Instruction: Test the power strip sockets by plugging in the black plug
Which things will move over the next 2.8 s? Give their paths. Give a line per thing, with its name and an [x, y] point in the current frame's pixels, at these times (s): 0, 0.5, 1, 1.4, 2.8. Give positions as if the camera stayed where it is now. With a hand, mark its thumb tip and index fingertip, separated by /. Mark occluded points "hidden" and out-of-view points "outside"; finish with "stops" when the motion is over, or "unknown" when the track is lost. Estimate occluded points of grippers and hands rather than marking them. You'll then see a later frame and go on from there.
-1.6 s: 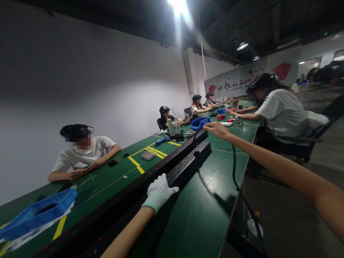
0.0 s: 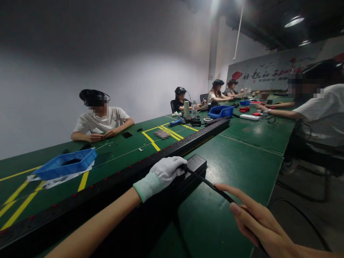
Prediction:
black plug with cord: [182, 169] [180, 172] [176, 172] [175, 170] [168, 168]
left hand: [181, 168]/[186, 163] [177, 170]/[184, 164] [173, 174]/[182, 164] [172, 173]/[179, 163] [171, 164]/[175, 156]
right hand: [226, 199]/[212, 184] [231, 197]/[220, 208] [231, 205]/[231, 227] [234, 201]/[225, 222] [187, 155]/[187, 159]

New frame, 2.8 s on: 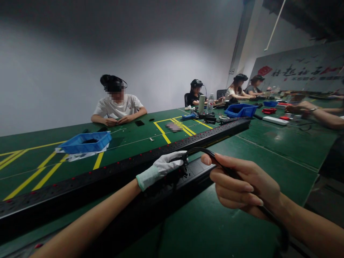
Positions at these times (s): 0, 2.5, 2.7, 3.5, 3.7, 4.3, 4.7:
black plug with cord: [182, 166] [190, 175] [190, 174] [183, 173] stops
left hand: [184, 161]/[188, 152] [186, 177]/[196, 168] [184, 167]/[193, 162] [178, 166]/[184, 165] [177, 166]/[183, 163] [174, 156]/[180, 163] [170, 153]/[177, 156]

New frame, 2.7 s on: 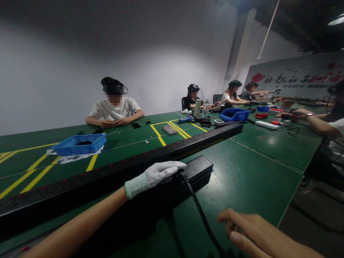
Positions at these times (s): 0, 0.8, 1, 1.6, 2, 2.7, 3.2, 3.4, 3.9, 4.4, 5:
left hand: [176, 168]/[184, 164] [170, 168]/[177, 167] [170, 167]/[176, 165] [167, 158]/[173, 164] [163, 155]/[170, 158] [161, 154]/[168, 160] [162, 166]/[166, 158] [163, 164]/[167, 161] [166, 160]/[169, 168] [166, 154]/[157, 169] [163, 155]/[152, 168]
right hand: [228, 236]/[217, 227] [188, 186]/[177, 171] [188, 183]/[177, 171] [190, 181]/[178, 173] [194, 180]/[180, 173] stops

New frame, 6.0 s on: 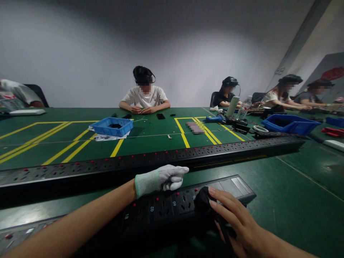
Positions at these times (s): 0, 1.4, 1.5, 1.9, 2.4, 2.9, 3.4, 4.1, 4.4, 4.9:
left hand: [189, 168]/[175, 177] [189, 170]/[179, 177] [188, 169]/[177, 180] [187, 170]/[178, 182] [185, 171]/[178, 183] [183, 172]/[179, 184] [183, 175]/[180, 185] [180, 181]/[183, 184] [184, 179]/[187, 183] [187, 178]/[190, 180]

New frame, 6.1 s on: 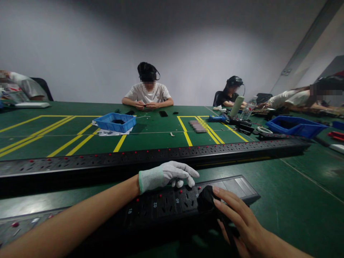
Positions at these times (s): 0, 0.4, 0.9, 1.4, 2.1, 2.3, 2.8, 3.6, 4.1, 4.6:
black plug with cord: [206, 198] [206, 198] [206, 198] [206, 198] [206, 198] [206, 198] [206, 198] [205, 198] [204, 194] [184, 199]
left hand: [192, 177]/[198, 176] [192, 177]/[198, 176] [193, 175]/[198, 175] [192, 176]/[198, 174] [193, 177]/[198, 177] [193, 176]/[198, 177] [193, 176]/[198, 176] [193, 178]/[198, 177] [192, 178]/[199, 177] [194, 186]/[193, 186]
right hand: [229, 216]/[213, 202] [229, 216]/[214, 202] [230, 216]/[214, 202] [229, 217]/[214, 202] [229, 217]/[214, 202] [229, 217]/[215, 202] [229, 217]/[215, 202] [225, 214]/[214, 201] [221, 196]/[212, 186] [198, 197]/[191, 190]

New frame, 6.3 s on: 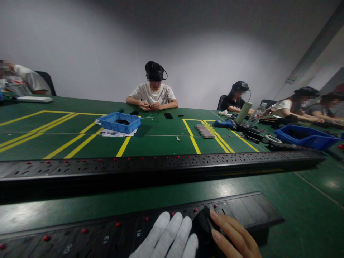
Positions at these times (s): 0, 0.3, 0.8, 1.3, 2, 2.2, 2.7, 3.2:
left hand: [184, 246]/[193, 232] [185, 248]/[193, 234] [186, 251]/[194, 234] [185, 248]/[194, 233] [189, 257]/[195, 232] outside/[195, 232] [184, 253]/[194, 231] [188, 257]/[195, 233]
right hand: [220, 245]/[211, 233] [221, 250]/[210, 232] [224, 243]/[218, 225] [233, 240]/[223, 217] [229, 254]/[214, 239] [228, 251]/[214, 238] [227, 253]/[214, 238] [228, 257]/[215, 238]

